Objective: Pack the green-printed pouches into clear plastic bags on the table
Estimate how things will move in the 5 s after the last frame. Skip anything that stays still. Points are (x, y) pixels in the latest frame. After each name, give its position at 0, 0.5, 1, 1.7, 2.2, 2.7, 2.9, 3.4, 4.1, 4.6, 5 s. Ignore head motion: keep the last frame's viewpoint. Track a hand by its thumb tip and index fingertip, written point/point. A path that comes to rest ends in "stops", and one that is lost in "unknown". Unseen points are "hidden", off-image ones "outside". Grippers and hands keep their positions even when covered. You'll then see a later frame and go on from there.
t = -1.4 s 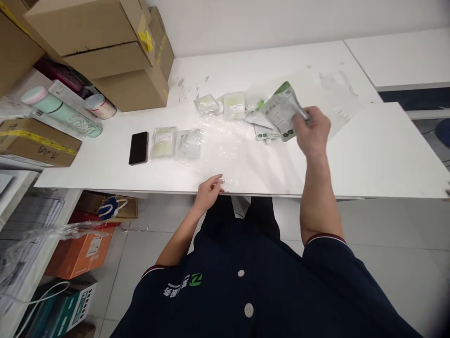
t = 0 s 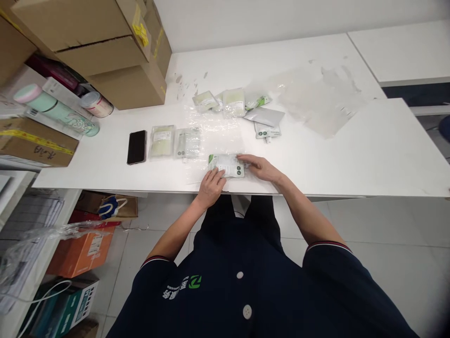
green and white spout pouch: (226, 165) (228, 167) (225, 148) (227, 147) (231, 154) (228, 144) (229, 145) (232, 161) (228, 163) stops
clear bubble wrap bag: (218, 146) (217, 148) (223, 140) (222, 140) (230, 148) (227, 144) (226, 146) (230, 158) stops
left hand: (223, 182)/(228, 183) (225, 173)/(224, 176) (216, 132)/(214, 135) (210, 158)/(223, 144) (207, 156)/(217, 153) (217, 147)/(221, 138) (226, 158)/(226, 144) (234, 153)/(239, 147) (236, 142)/(239, 134) (225, 139)/(212, 132) (229, 141)/(223, 131)
right hand: (252, 169)/(236, 158) (247, 175)/(238, 167) (236, 135)/(237, 144) (235, 141)/(236, 132) (244, 158)/(241, 155) (238, 142)/(242, 142) (234, 140)/(237, 129) (234, 160)/(239, 153) (236, 156)/(234, 152) (237, 144)/(243, 141) (235, 143)/(239, 137)

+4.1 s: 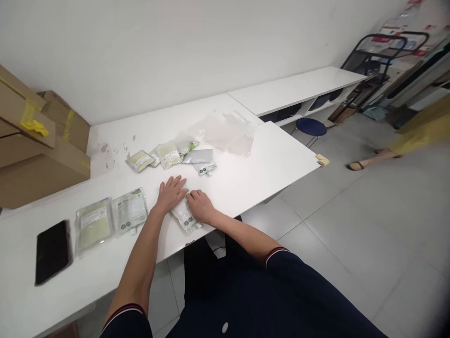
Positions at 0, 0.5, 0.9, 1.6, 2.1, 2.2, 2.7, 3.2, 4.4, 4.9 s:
green and white spout pouch: (186, 212) (183, 213) (184, 215) (183, 210) (183, 212) (184, 213) (165, 207) (156, 203) (149, 206) (149, 206)
silver-backed pouch of green powder: (200, 156) (200, 156) (200, 156) (200, 156) (200, 156) (200, 156) (200, 156) (194, 160) (184, 191) (183, 193)
clear bubble wrap bag: (184, 210) (182, 208) (182, 209) (181, 204) (183, 210) (184, 212) (165, 207) (156, 203) (149, 207) (149, 207)
clear bubble wrap bag: hidden hidden hidden hidden hidden hidden hidden (228, 136) (220, 141) (206, 155)
left hand: (185, 189)/(185, 180) (172, 192)/(158, 190) (176, 193)/(168, 184) (173, 191)/(170, 184) (173, 199)/(170, 196) (173, 199)/(168, 198) (158, 203)/(149, 191) (176, 203)/(175, 194) (182, 190)/(180, 184) (181, 191)/(170, 182)
right hand: (189, 202)/(187, 199) (186, 192)/(190, 186) (184, 192)/(185, 184) (183, 190)/(179, 182) (184, 191)/(182, 190) (182, 192)/(180, 192) (171, 196)/(170, 188) (194, 167)/(195, 158) (221, 134)/(218, 135) (209, 147)/(212, 154)

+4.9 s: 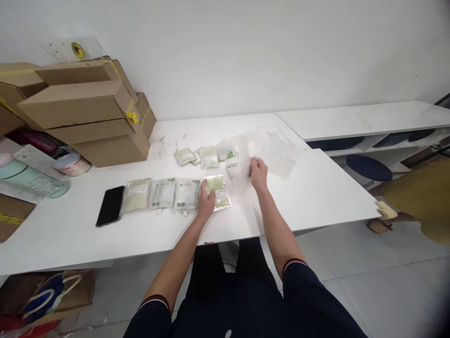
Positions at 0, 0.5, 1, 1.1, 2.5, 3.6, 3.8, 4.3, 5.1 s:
silver-backed pouch of green powder: (217, 192) (231, 191) (231, 191) (231, 191) (231, 191) (231, 191) (224, 196) (267, 198) (243, 198)
clear bubble wrap bag: (246, 164) (236, 176) (225, 178) (222, 177) (237, 176) (204, 164) (204, 162) (234, 191) (234, 201)
left hand: (214, 190)/(207, 179) (225, 184)/(225, 177) (234, 185)/(223, 173) (232, 184)/(220, 173) unknown
right hand: (252, 158)/(252, 165) (244, 170)/(245, 166) (238, 172)/(230, 175) (233, 177)/(226, 173) (265, 165)/(258, 168) (240, 173)/(239, 168) (220, 203)/(226, 184) (258, 204)/(267, 188) (255, 194)/(262, 182)

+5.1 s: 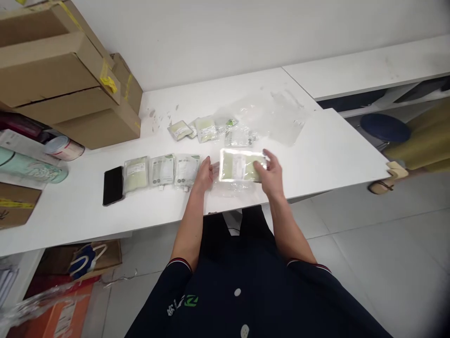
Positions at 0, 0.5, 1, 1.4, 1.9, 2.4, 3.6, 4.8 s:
silver-backed pouch of green powder: (242, 166) (231, 182) (233, 183) (232, 181) (235, 180) (235, 171) (235, 162) (232, 182)
clear bubble wrap bag: (234, 173) (235, 173) (235, 174) (236, 170) (237, 167) (233, 160) (233, 161) (232, 173)
left hand: (210, 156)/(211, 156) (219, 162)/(217, 157) (216, 166)/(218, 160) (230, 204)/(228, 182) (226, 193)/(230, 188) (218, 169)/(220, 171) (219, 157)/(217, 158) (214, 189)/(225, 182)
right hand: (256, 163)/(263, 150) (246, 177)/(244, 169) (247, 178)/(247, 171) (239, 195)/(238, 177) (241, 199)/(239, 179) (253, 169)/(249, 166) (251, 159)/(252, 156) (241, 194)/(234, 181)

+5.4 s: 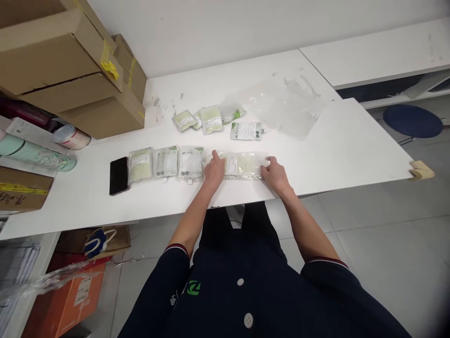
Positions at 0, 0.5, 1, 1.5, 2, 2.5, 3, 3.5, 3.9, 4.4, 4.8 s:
silver-backed pouch of green powder: (242, 166) (243, 167) (243, 174) (241, 173) (238, 170) (234, 169) (214, 156) stops
clear bubble wrap bag: (240, 165) (242, 167) (244, 172) (241, 171) (238, 170) (234, 169) (214, 156) stops
clear bubble wrap bag: hidden hidden hidden hidden hidden (293, 107) (293, 107) (290, 108) (275, 117) (216, 160) (202, 163)
small clear plastic bag: hidden hidden hidden hidden hidden hidden hidden hidden (355, 62) (282, 136) (322, 137)
left hand: (223, 158)/(216, 152) (223, 167)/(226, 159) (242, 157)/(230, 156) (239, 153)/(231, 147) (235, 154)/(234, 144) (223, 151)/(220, 149) (228, 164)/(225, 151) (230, 166)/(226, 154) (228, 138)/(223, 135) (191, 162)/(195, 153) (182, 171)/(181, 156)
right hand: (262, 167)/(265, 160) (250, 171)/(248, 161) (259, 160)/(272, 153) (253, 152)/(259, 154) (248, 156)/(247, 147) (239, 151)/(241, 144) (230, 134)/(230, 132) (315, 104)/(308, 103) (316, 128)/(305, 130) (248, 150)/(244, 152) (275, 141)/(281, 131)

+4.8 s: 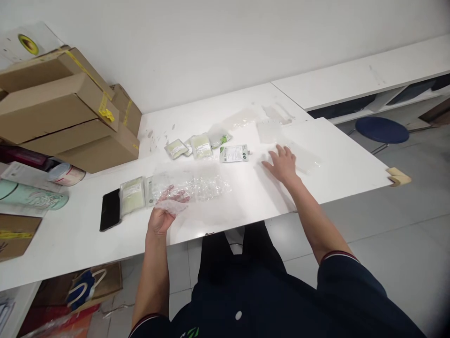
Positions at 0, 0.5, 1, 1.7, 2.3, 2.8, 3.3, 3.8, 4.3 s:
green and white spout pouch: (234, 153) (240, 145) (298, 162) (265, 194) (265, 192) (263, 178) (264, 182) (261, 171) (253, 169)
clear bubble wrap bag: (193, 191) (211, 191) (244, 162) (249, 180) (254, 174) (254, 167) (255, 170) (257, 170) (250, 170)
left hand: (174, 201)/(173, 185) (174, 186)/(191, 181) (214, 173)/(212, 161) (243, 205)/(252, 197) (245, 187)/(244, 189) (242, 189)/(252, 175) (242, 182)/(251, 179) (248, 182)/(254, 171) (237, 172)/(242, 161)
right hand: (261, 162)/(265, 153) (250, 151)/(249, 148) (315, 175)/(308, 162) (275, 212)/(269, 194) (284, 197)/(277, 194) (272, 169)/(277, 175) (280, 188)/(276, 177) (270, 166)/(276, 160) (264, 179)/(260, 166)

